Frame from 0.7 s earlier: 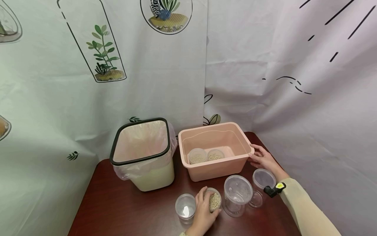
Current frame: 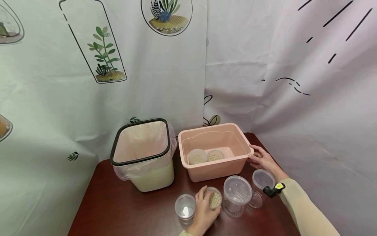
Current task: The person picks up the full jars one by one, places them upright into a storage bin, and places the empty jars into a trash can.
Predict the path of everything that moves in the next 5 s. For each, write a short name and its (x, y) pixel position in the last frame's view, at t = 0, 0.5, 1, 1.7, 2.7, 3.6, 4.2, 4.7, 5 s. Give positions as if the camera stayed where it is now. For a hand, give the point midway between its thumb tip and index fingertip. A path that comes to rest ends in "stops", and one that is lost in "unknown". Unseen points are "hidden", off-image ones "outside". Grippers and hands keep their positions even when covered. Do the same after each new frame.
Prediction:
clear jar filled with pale beans: (214, 198) (213, 194) (212, 189) (211, 182) (215, 167) (217, 154) (223, 146) (228, 141) (231, 141)
left hand: (215, 204) (216, 199) (214, 193) (213, 186) (218, 170) (220, 155) (226, 148) (230, 143) (232, 143)

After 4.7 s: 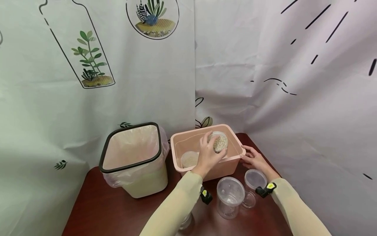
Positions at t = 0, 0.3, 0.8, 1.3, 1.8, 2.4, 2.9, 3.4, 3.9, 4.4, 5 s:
clear jar filled with pale beans: (219, 143) (222, 143) (225, 143) (228, 146) (229, 149) (230, 150) (229, 151) (225, 151) (225, 153) (222, 155) (222, 155)
left hand: (221, 145) (223, 145) (227, 145) (230, 148) (231, 151) (232, 151) (227, 152) (225, 149) (227, 150) (225, 151) (214, 152)
right hand: (240, 152) (240, 152) (240, 151) (240, 152) (240, 152) (241, 153) (240, 153) (240, 153) (240, 152) (241, 153) (249, 152)

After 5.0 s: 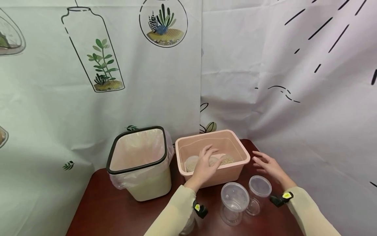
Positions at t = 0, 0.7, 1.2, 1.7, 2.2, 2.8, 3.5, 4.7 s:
left hand: (219, 156) (196, 159) (173, 166) (146, 172) (123, 169) (113, 167) (118, 163) (120, 166)
right hand: (253, 156) (259, 157) (261, 160) (262, 167) (261, 177) (257, 188) (256, 192) (261, 186)

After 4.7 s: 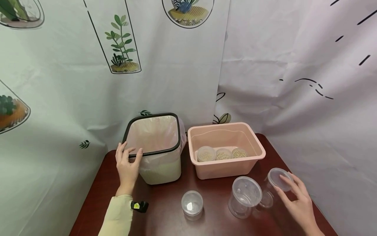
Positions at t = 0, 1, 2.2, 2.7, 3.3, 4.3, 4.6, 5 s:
tall narrow empty clear jar: (274, 187) (271, 158) (210, 133) (192, 129) (170, 129) (159, 139) (159, 143) (163, 145)
right hand: (279, 185) (277, 159) (213, 136) (192, 133) (166, 131) (153, 142) stops

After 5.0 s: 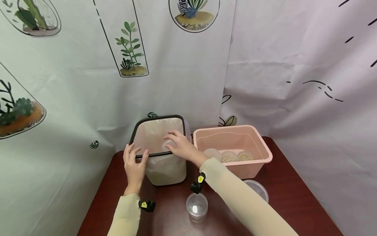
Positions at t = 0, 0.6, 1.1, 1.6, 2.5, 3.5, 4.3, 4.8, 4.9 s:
short empty clear jar: (197, 208) (197, 208) (197, 208) (197, 208) (197, 208) (196, 207) (197, 204) (195, 196) (195, 194)
right hand: (161, 143) (166, 145) (176, 155) (184, 167) (192, 197) (194, 212) (194, 211) (193, 202) (193, 200)

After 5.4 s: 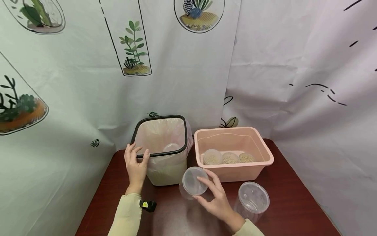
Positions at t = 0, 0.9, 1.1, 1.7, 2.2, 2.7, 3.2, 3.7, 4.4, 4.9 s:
short empty clear jar: (193, 183) (185, 148) (182, 142) (169, 136) (156, 137) (150, 139) (150, 144) hidden hidden hidden
right hand: (193, 190) (185, 154) (180, 148) (166, 141) (151, 141) (146, 142) (147, 147) (148, 141) (157, 157) (175, 172)

